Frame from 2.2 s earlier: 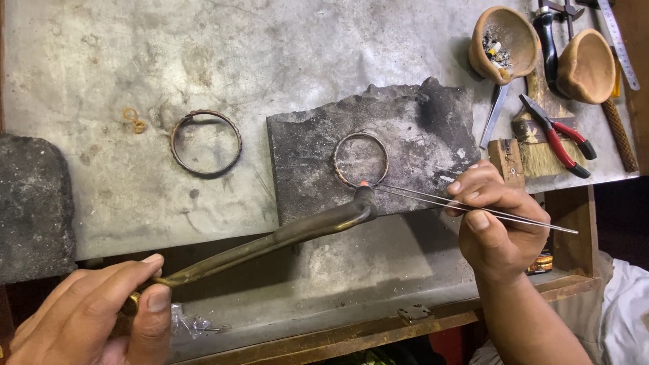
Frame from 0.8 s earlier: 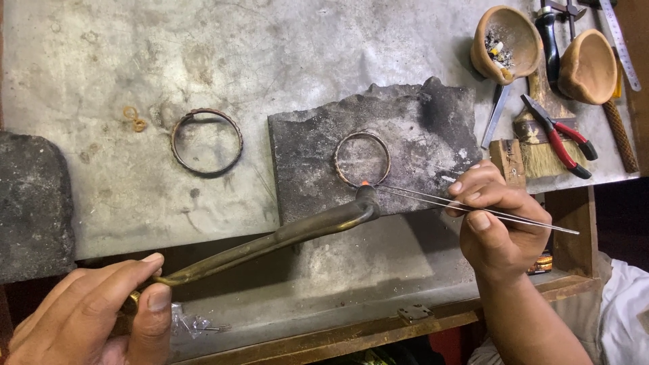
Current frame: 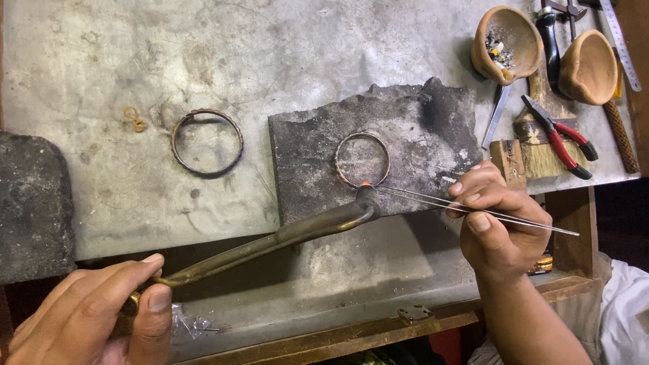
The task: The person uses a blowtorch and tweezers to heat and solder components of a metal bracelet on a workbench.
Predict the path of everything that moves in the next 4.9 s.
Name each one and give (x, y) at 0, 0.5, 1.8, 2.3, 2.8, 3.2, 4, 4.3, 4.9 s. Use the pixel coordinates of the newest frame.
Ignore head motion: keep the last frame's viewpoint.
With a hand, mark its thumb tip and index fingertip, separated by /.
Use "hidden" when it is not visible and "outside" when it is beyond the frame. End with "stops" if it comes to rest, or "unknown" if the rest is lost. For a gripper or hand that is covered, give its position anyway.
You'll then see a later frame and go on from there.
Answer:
brass blowtorch: (267, 244) (265, 242) (227, 210) (160, 189) (222, 208) (228, 213) (239, 226) (258, 228) (236, 216)
long steel tweezers: (479, 211) (479, 211) (496, 207) (467, 122) (549, 204) (519, 216) (492, 202) (483, 220) (487, 216)
studded metal bracelet: (363, 161) (363, 161) (363, 161) (359, 161) (374, 201) (374, 201) (403, 197) (373, 211) (374, 213)
left hand: (160, 279)/(155, 255) (159, 278)/(154, 255) (125, 276)/(121, 251) (80, 272)/(80, 255) (120, 272)/(120, 257) (122, 272)/(128, 256) (132, 282)/(133, 257) (155, 279)/(153, 257) (129, 277)/(132, 255)
right hand: (473, 219)/(471, 203) (472, 216)/(471, 201) (497, 214)/(497, 200) (438, 141)/(425, 126) (502, 201)/(502, 185) (499, 218)/(498, 204) (503, 198)/(494, 194) (496, 217)/(482, 211) (492, 215)/(478, 207)

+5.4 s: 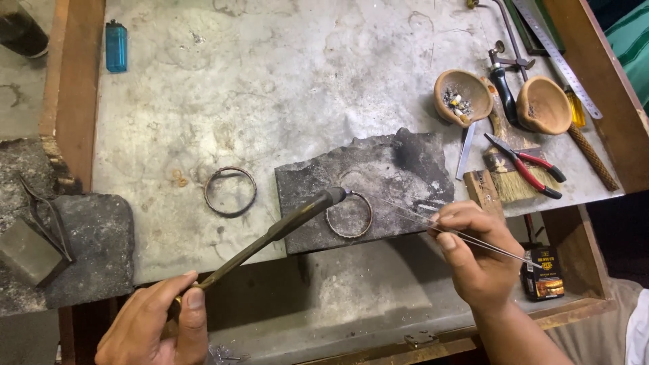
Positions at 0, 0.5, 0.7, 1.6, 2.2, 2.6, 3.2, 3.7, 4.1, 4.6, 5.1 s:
brass blowtorch: (266, 239) (268, 236) (277, 240) (266, 233) (264, 244) (267, 250) (271, 252) (268, 251) (266, 260) (270, 265) (272, 263)
long steel tweezers: (456, 233) (456, 229) (450, 235) (440, 223) (443, 233) (440, 237) stops
studded metal bracelet: (349, 215) (349, 215) (349, 215) (349, 215) (343, 228) stops
left hand: (192, 287)/(193, 275) (202, 284)/(199, 271) (212, 281)/(210, 272) (202, 283)/(199, 271) (190, 286)/(192, 274) (192, 288)/(194, 275) (194, 287)/(194, 277) (190, 289)/(187, 277) (190, 295)/(188, 279) (187, 296)/(189, 281) (193, 296)/(191, 281)
right hand: (444, 235)/(444, 225) (449, 226)/(453, 224) (432, 230)/(441, 226) (431, 223)/(436, 221) (436, 235)/(442, 233) (430, 240)/(435, 235) stops

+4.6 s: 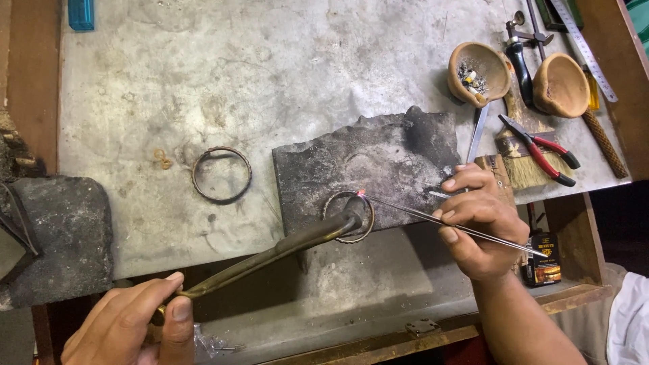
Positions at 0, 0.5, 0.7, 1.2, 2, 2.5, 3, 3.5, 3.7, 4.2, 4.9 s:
brass blowtorch: (268, 255) (270, 254) (270, 258) (271, 254) (269, 258) (266, 260) (271, 259) (272, 259) (273, 258) (269, 261) (236, 242)
left hand: (176, 292)/(178, 275) (183, 292)/(180, 274) (178, 294)/(178, 275) (182, 291)/(181, 274) (177, 293)/(176, 275) (177, 296)/(175, 276) (182, 294)/(179, 276) (183, 294)/(180, 275) (184, 292)/(181, 275) (175, 297)/(174, 278) (154, 294)/(152, 275)

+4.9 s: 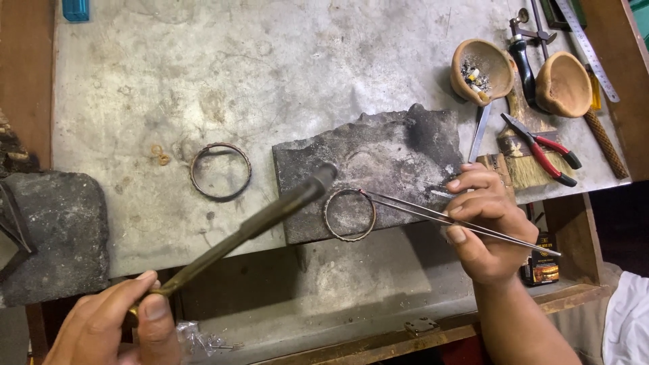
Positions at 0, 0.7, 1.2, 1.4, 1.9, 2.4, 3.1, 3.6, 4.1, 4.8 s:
brass blowtorch: (235, 239) (263, 239) (278, 257) (259, 244) (250, 240) (244, 234) (232, 229) (232, 223) stops
long steel tweezers: (459, 224) (485, 224) (485, 237) (493, 240) (498, 241) (499, 236) (499, 259) (502, 241) (512, 253) (515, 266)
studded metal bracelet: (350, 215) (385, 217) (390, 237) (420, 260) (418, 251) (390, 248) (378, 237) (397, 268) (412, 271) (405, 292)
left hand: (151, 292)/(149, 272) (178, 288)/(177, 269) (187, 300)/(184, 277) (165, 295)/(166, 273) (168, 297)/(163, 274) (162, 291)/(161, 271) (156, 288)/(155, 270) stops
right hand: (451, 227)/(456, 218) (489, 227)/(488, 214) (488, 244)/(485, 231) (506, 246)/(503, 233) (512, 251)/(510, 237) (510, 254)/(511, 238) (495, 271)/(497, 267) (514, 250)/(494, 233) (522, 255)/(508, 243) (524, 269)/(514, 260)

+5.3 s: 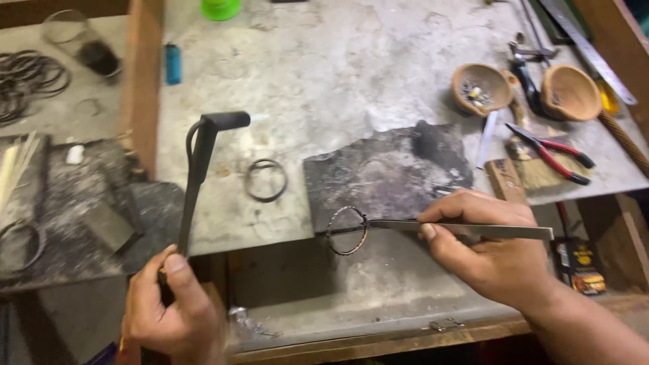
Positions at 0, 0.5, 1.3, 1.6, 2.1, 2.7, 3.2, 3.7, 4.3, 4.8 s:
brass blowtorch: (193, 189) (208, 119) (195, 174) (196, 174) (188, 172) (282, 220) (264, 218) (261, 216) (259, 216) (251, 216)
long steel tweezers: (456, 229) (131, 210) (321, 207) (362, 209) (306, 148) (449, 200) (478, 229) (493, 237) (494, 234) (545, 218)
studded metal bracelet: (347, 231) (115, 238) (41, 221) (41, 221) (41, 221) (41, 221) (41, 221) (41, 221) (41, 221) hidden
studded metal bracelet: (266, 180) (266, 180) (266, 180) (266, 180) (251, 177) (374, 196) (386, 241) (395, 252) (395, 247) (418, 203)
left hand: (169, 259)/(174, 252) (166, 253)/(168, 247) (162, 253)/(165, 249) (164, 252)/(167, 248) (159, 253)/(161, 249) (217, 273)/(214, 260) (211, 271)/(208, 257) (209, 269)/(208, 256) (209, 270)/(205, 257) (204, 264)/(202, 256)
right hand: (426, 225)/(424, 223) (79, 234)/(94, 238) (294, 200)/(302, 197) (321, 218)/(314, 206) (289, 152)/(287, 152) (444, 202)/(441, 194) (479, 231)/(469, 225) (497, 237)/(484, 230) (497, 234)/(486, 228) (530, 225)/(531, 207)

